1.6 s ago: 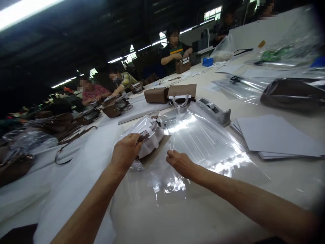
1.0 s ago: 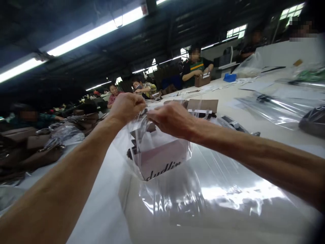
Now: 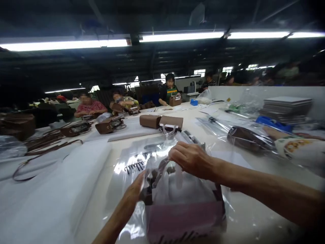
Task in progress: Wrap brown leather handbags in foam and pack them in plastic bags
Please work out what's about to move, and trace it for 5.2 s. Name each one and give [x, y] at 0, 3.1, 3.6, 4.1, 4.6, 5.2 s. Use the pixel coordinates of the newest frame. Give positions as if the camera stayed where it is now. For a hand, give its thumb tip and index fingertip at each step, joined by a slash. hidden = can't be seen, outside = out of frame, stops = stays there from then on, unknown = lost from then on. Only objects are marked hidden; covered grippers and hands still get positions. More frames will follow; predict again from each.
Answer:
wrapped handbag in clear dudlin plastic bag: [184, 200] [202, 124] stops
brown leather handbag: hidden [171, 187] [154, 201] [154, 207] stops
white foam wrapping sheet: hidden [116, 159] [116, 159] [116, 159] [141, 157] [125, 133]
right hand: [174, 156]/[175, 158] [147, 157]/[155, 159] [123, 182]/[134, 180] [151, 133]/[153, 136] [150, 134]/[150, 136] [131, 132]/[126, 131]

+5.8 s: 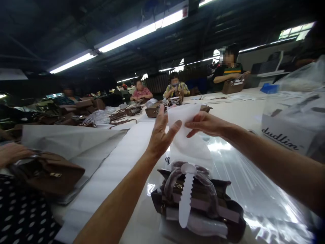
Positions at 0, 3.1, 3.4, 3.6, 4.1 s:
brown leather handbag: [198, 207] [186, 183] [195, 198] [195, 197] [193, 188]
white foam wrapping sheet: [185, 132] hidden [195, 148] [194, 149] [195, 144]
left hand: [174, 126]/[176, 118] [168, 213]/[173, 214] [175, 219]/[178, 220] [178, 212]/[179, 211] [179, 188]/[176, 172]

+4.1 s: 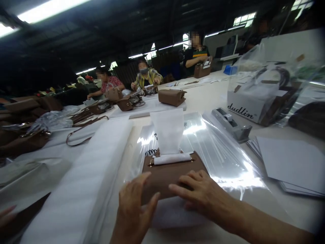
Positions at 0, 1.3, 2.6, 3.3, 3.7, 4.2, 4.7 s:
brown leather handbag: [173, 180] [170, 181] hidden hidden [169, 187] [167, 191] [166, 190]
white foam wrapping sheet: [169, 132] [173, 170] hidden hidden [170, 177] [165, 179] [164, 180]
piece of clear tape: hidden hidden hidden [247, 136] [229, 169] [193, 197] [192, 196]
left hand: [156, 187]/[150, 171] [187, 194]/[194, 185] unknown
right hand: [185, 203]/[171, 186] [199, 202]/[198, 186] [243, 115]/[242, 117] [249, 134]/[254, 137] [235, 164]/[234, 167] [195, 194]/[202, 207] [193, 192]/[198, 200]

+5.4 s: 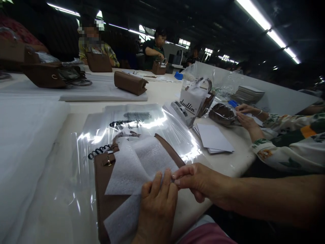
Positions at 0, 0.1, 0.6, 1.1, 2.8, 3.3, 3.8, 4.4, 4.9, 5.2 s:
brown leather handbag: [135, 186] [134, 187] [137, 185] [138, 180] [141, 155] [148, 150] [150, 159] [150, 159] [148, 161] [146, 162]
white foam wrapping sheet: [140, 169] [138, 170] [134, 169] [134, 167] [146, 160] [139, 162] [149, 155] [148, 150] [151, 151] [152, 151]
piece of clear tape: [172, 179] [173, 180] [179, 183] hidden hidden hidden hidden hidden hidden hidden
left hand: [173, 188]/[175, 188] [173, 188]/[175, 190] [177, 190]/[179, 179] [175, 197]/[181, 183] [122, 139]/[122, 137] [126, 139]/[123, 137] [126, 140]/[134, 135] [121, 196]/[113, 183] [123, 194]/[119, 202] [129, 187]/[129, 181]
right hand: [175, 181]/[175, 181] [177, 186]/[178, 176] [176, 184]/[186, 179] [165, 186]/[158, 157] [158, 142]/[147, 143] [133, 172]/[130, 148] [155, 143]/[147, 138] [143, 162]/[131, 149] [147, 190]/[122, 191] [142, 188]/[120, 179]

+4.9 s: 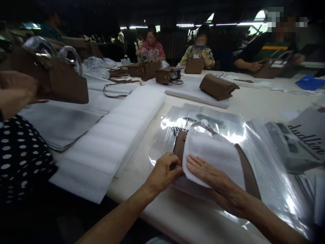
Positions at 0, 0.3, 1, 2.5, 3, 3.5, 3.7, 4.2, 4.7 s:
brown leather handbag: [213, 163] [211, 162] [212, 166] hidden hidden hidden [214, 162] [212, 160] [209, 157]
white foam wrapping sheet: [212, 157] [213, 157] [213, 161] [210, 130] [210, 130] [211, 149] [211, 161] [213, 158] [210, 155]
piece of clear tape: hidden hidden hidden hidden [320, 160] outside [235, 187] [197, 172] [192, 173]
left hand: [185, 169]/[181, 172] [192, 168]/[192, 165] [178, 158]/[179, 156] unknown
right hand: [203, 183]/[188, 166] [201, 177]/[190, 159] [198, 199]/[181, 175] unknown

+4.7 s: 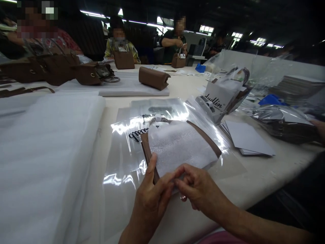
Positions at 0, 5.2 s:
brown leather handbag: [179, 149] [190, 161]
white foam wrapping sheet: [179, 148] [186, 155]
right hand: [176, 181]/[175, 181] [172, 111]/[174, 118]

